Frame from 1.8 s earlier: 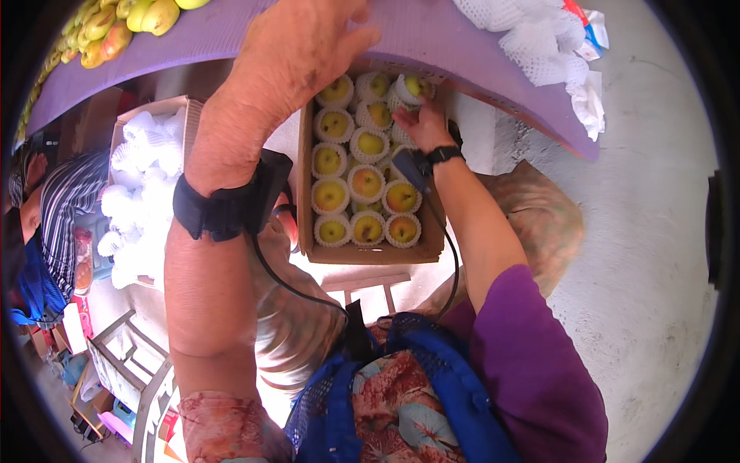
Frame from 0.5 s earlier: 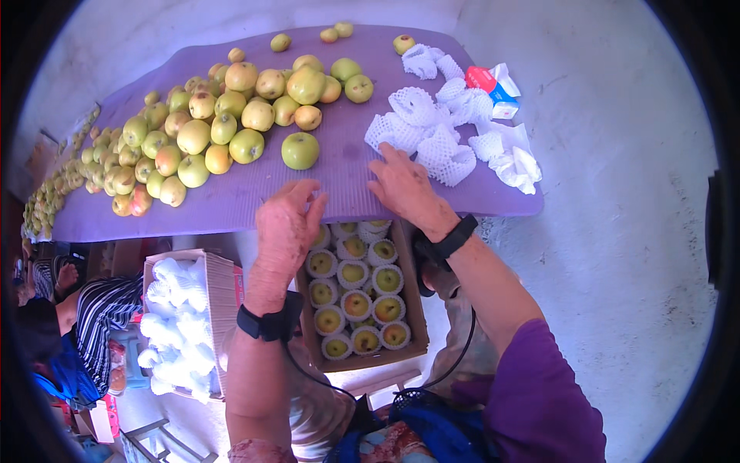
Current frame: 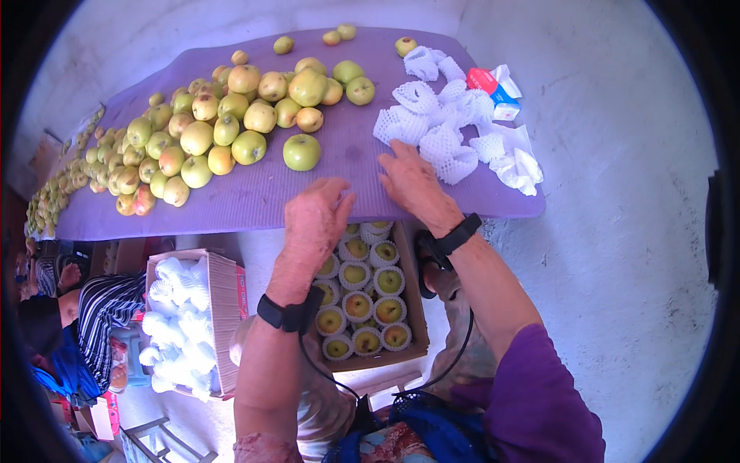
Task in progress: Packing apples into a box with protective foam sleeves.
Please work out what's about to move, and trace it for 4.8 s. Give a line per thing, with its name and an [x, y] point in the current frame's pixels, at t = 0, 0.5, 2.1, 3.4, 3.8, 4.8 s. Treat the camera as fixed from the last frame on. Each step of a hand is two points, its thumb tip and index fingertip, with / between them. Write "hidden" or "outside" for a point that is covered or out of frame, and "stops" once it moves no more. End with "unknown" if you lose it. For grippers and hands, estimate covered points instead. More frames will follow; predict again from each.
white foam net sleeve: [399, 126] [402, 123] [401, 117] [311, 154] [322, 164] [322, 169]
left hand: [350, 197]/[344, 188] [353, 202]/[348, 191] [355, 209]/[348, 199] [305, 170]/[305, 167] [307, 168]/[312, 166] [308, 168]/[314, 169]
right hand: [385, 176]/[387, 164] [385, 172]/[387, 158] [406, 142]/[407, 134] [398, 144]/[400, 131] [349, 189]/[348, 169] [347, 182]/[344, 163]

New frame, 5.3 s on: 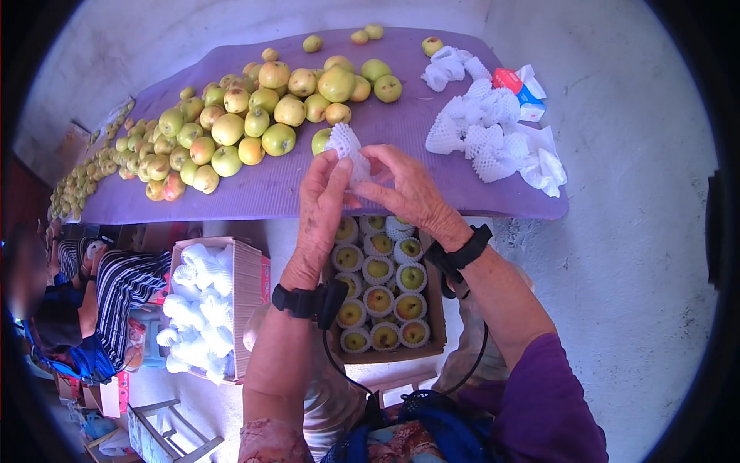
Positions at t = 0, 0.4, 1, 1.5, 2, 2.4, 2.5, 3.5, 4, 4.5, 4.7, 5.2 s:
white foam net sleeve: [347, 155] [357, 151] [349, 178] [353, 177] [359, 183] [364, 181] [365, 180] [363, 181] [357, 176] [366, 176] [368, 177] [356, 168]
left hand: [346, 162]/[347, 153] [349, 163]/[357, 158] [331, 177]/[325, 164] [330, 180]/[331, 167] [347, 186]/[343, 179] [348, 176]/[352, 177] [345, 173]/[351, 176] [339, 180]/[332, 173] [340, 172]/[334, 166] [349, 175]/[350, 168] [356, 184]/[353, 168] [339, 173]/[338, 161]
right hand: [363, 185]/[364, 155] [383, 168]/[375, 144] [368, 174]/[362, 161] [374, 158]/[365, 153] [370, 163]/[363, 162] [385, 143]/[368, 157] [384, 144]/[369, 154] [388, 167]/[388, 157] [382, 169]/[377, 156] [383, 167]/[370, 157] [388, 157]/[379, 145] [390, 146]/[385, 148]

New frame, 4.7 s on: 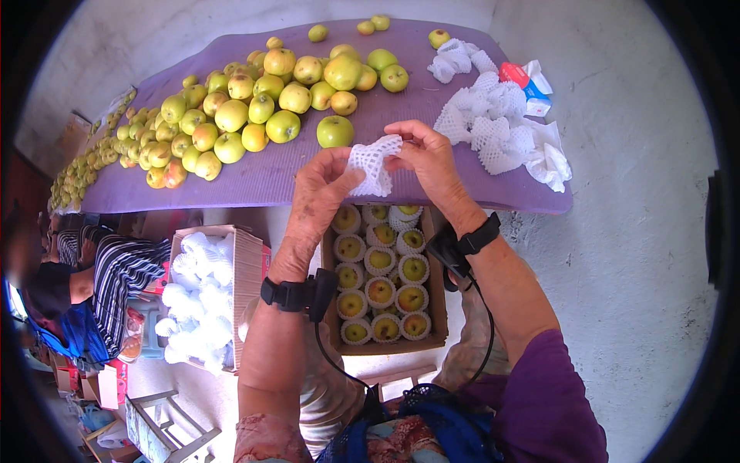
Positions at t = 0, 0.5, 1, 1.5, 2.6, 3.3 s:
white foam net sleeve: [372, 164] [361, 156] [361, 160] [354, 156] [354, 168] [355, 170]
left hand: [360, 171]/[357, 156] [344, 159]/[343, 148] [343, 161]/[343, 153] [330, 151]/[334, 149] [328, 151]/[321, 148] [325, 150]/[321, 150]
right hand: [393, 146]/[384, 133] [396, 134]/[390, 136] [386, 151]/[385, 153] [386, 146]/[386, 150] [381, 164]/[376, 171] [369, 183]/[360, 168]

